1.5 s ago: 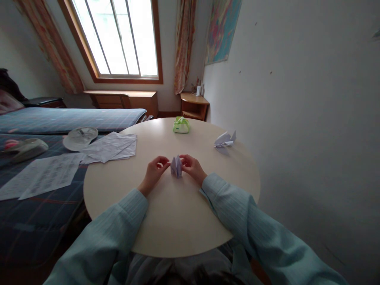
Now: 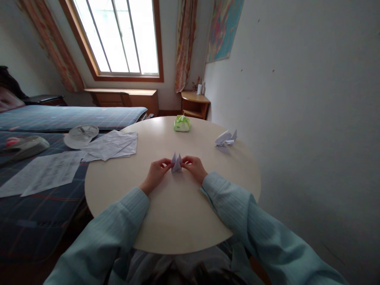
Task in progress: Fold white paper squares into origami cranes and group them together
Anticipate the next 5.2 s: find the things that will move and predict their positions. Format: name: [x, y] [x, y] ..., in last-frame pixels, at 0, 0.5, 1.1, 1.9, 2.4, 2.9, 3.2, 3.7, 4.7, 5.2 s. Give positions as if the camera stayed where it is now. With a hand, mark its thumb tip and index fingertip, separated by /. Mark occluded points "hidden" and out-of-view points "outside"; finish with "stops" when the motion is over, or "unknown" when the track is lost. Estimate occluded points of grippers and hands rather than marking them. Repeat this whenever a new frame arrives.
white origami paper crane: [176, 164] [178, 162] [179, 162] [179, 159] [178, 158] [178, 158] [180, 162] [184, 169] [185, 172] [184, 168]
left hand: [174, 164]/[175, 164] [173, 162]/[174, 161] [173, 161]/[173, 161] [172, 158]/[171, 159] [171, 159]/[171, 158] [171, 159]/[170, 158] [176, 162]/[175, 162] [182, 169]/[181, 167] [179, 168]/[177, 166] [178, 166]/[177, 166]
right hand: [178, 162]/[178, 164] [181, 160]/[182, 162] [183, 158]/[184, 160] [185, 158]/[185, 157] [185, 157]/[186, 156] [186, 157]/[186, 156] [186, 157]/[187, 158] [180, 164]/[180, 163] [179, 169]/[181, 170] [181, 164]/[183, 165]

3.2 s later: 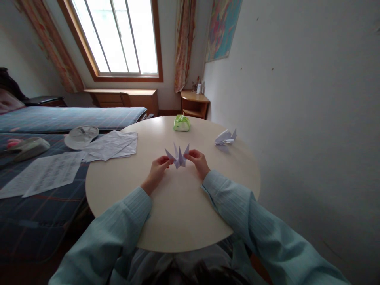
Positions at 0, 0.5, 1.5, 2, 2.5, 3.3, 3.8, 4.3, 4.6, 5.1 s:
white origami paper crane: [179, 160] [183, 167] [183, 170] [183, 166] stops
left hand: [174, 160]/[173, 159] [181, 166]/[179, 165] [177, 166]/[176, 163] [177, 164]/[175, 163] [177, 162]/[176, 163] [176, 162]/[177, 163] [175, 161]/[177, 162] [176, 163]/[177, 164] stops
right hand: [184, 154]/[186, 155] [179, 161]/[179, 161] [178, 167]/[180, 167] [180, 161]/[182, 163] stops

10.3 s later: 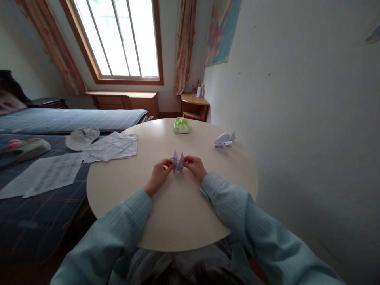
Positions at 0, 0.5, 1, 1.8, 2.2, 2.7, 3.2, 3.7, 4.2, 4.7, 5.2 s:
left hand: [175, 165]/[175, 165] [173, 164]/[173, 165] [172, 164]/[171, 167] [176, 169]/[174, 172] [174, 170]/[176, 170] [174, 169]/[178, 165] [173, 168]/[176, 167] [175, 164]/[171, 162] stops
right hand: [179, 162]/[179, 162] [181, 161]/[181, 162] [181, 163]/[182, 163] [184, 163]/[184, 162] [184, 163]/[184, 161] [183, 163]/[183, 161] [183, 164]/[184, 162] [182, 160]/[184, 158] [184, 156]/[185, 156] [180, 162]/[179, 158] [179, 162]/[180, 161]

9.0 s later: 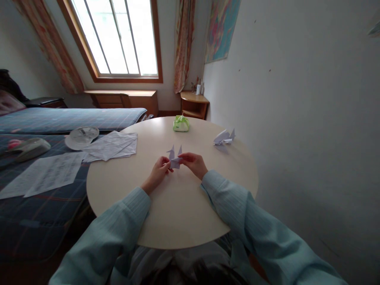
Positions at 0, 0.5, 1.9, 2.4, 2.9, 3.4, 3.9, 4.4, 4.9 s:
right hand: [179, 162]/[178, 157] [180, 160]/[178, 154] [179, 163]/[177, 158] [179, 163]/[177, 158] [179, 161]/[182, 153] [178, 160]/[179, 161] [179, 163]/[179, 164] [179, 174]/[176, 171] [178, 172]/[178, 171]

